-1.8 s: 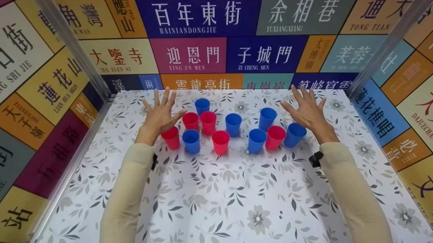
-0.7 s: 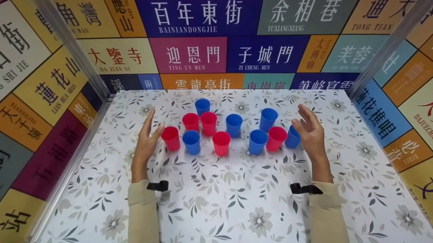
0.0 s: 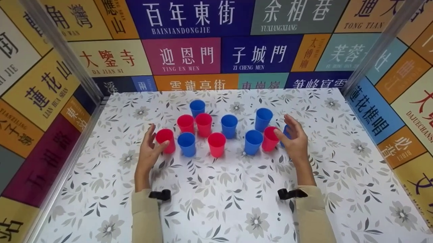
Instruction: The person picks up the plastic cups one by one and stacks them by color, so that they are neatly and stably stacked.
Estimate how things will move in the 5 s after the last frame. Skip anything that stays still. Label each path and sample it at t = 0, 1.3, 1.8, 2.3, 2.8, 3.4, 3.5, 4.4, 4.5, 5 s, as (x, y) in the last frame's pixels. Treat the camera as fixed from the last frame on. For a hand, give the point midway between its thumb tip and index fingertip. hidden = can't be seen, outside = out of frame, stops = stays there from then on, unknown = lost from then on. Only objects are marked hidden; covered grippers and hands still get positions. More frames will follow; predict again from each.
red plastic cup: (271, 138) (271, 138) (272, 138) (272, 138) (274, 135) (275, 131) (275, 129) (259, 108) (255, 106) (231, 99)
left hand: (165, 129) (169, 130) (171, 132) stops
right hand: (285, 119) (278, 126) (277, 128) (277, 128) (280, 126) (279, 123) (279, 121) (263, 100) (259, 98) (235, 91)

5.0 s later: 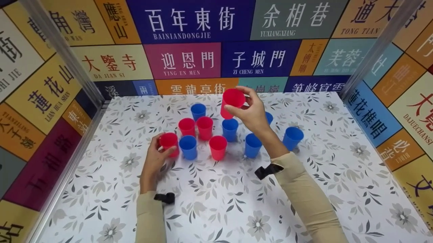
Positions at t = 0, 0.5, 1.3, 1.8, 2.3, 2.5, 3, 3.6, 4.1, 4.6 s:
red plastic cup: (232, 103) (205, 101) (169, 119) (165, 129) (166, 134) (169, 141) stops
right hand: (236, 94) (207, 92) (169, 110) (164, 119) (167, 124) (168, 124) (179, 113) (200, 116) (219, 120) (219, 124)

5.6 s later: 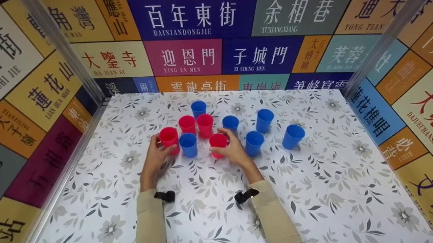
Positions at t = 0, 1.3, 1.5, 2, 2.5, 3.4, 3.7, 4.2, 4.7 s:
red plastic cup: (218, 145) (213, 142) (208, 142) (199, 133) (177, 120) (161, 123) (163, 126) (168, 129) (169, 135)
right hand: (218, 135) (215, 134) (212, 133) (201, 125) (179, 110) (163, 113) (164, 116) (168, 120) (179, 114)

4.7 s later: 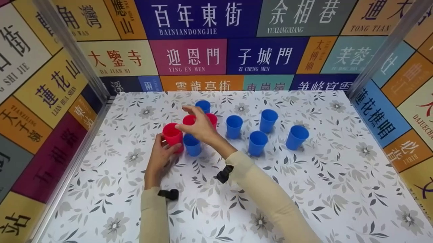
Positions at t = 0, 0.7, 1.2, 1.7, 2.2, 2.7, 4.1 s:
red plastic cup: (212, 121) (212, 121) (212, 121) (209, 124) (209, 124) (208, 123) (185, 109)
right hand: (184, 112) (210, 106) (214, 113) (213, 117) (213, 116) (212, 114) (189, 98)

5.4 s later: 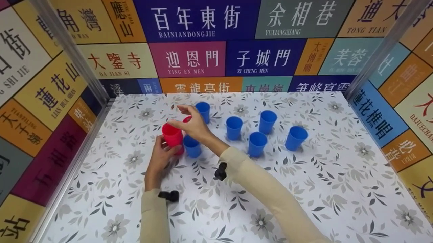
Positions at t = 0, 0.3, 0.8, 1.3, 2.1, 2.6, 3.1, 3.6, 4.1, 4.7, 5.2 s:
red plastic cup: (187, 122) (187, 122) (187, 122) (187, 122) (191, 124) (189, 124) (193, 120) (198, 109) (192, 105) (174, 112) (169, 117)
right hand: (178, 111) (187, 106) (198, 111) (198, 116) (196, 118) (193, 118) (196, 113) (201, 100) (195, 96) (177, 102) (173, 108)

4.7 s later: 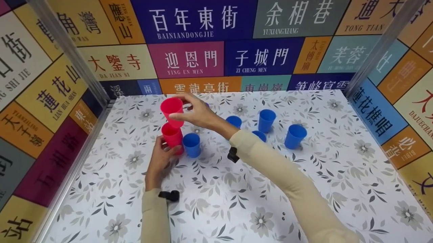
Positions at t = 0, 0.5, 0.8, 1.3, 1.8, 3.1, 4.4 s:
red plastic cup: (173, 112) (168, 117) (168, 121) (171, 129) stops
right hand: (176, 103) (172, 108) (172, 112) (175, 120) (180, 119) (255, 101) (305, 123)

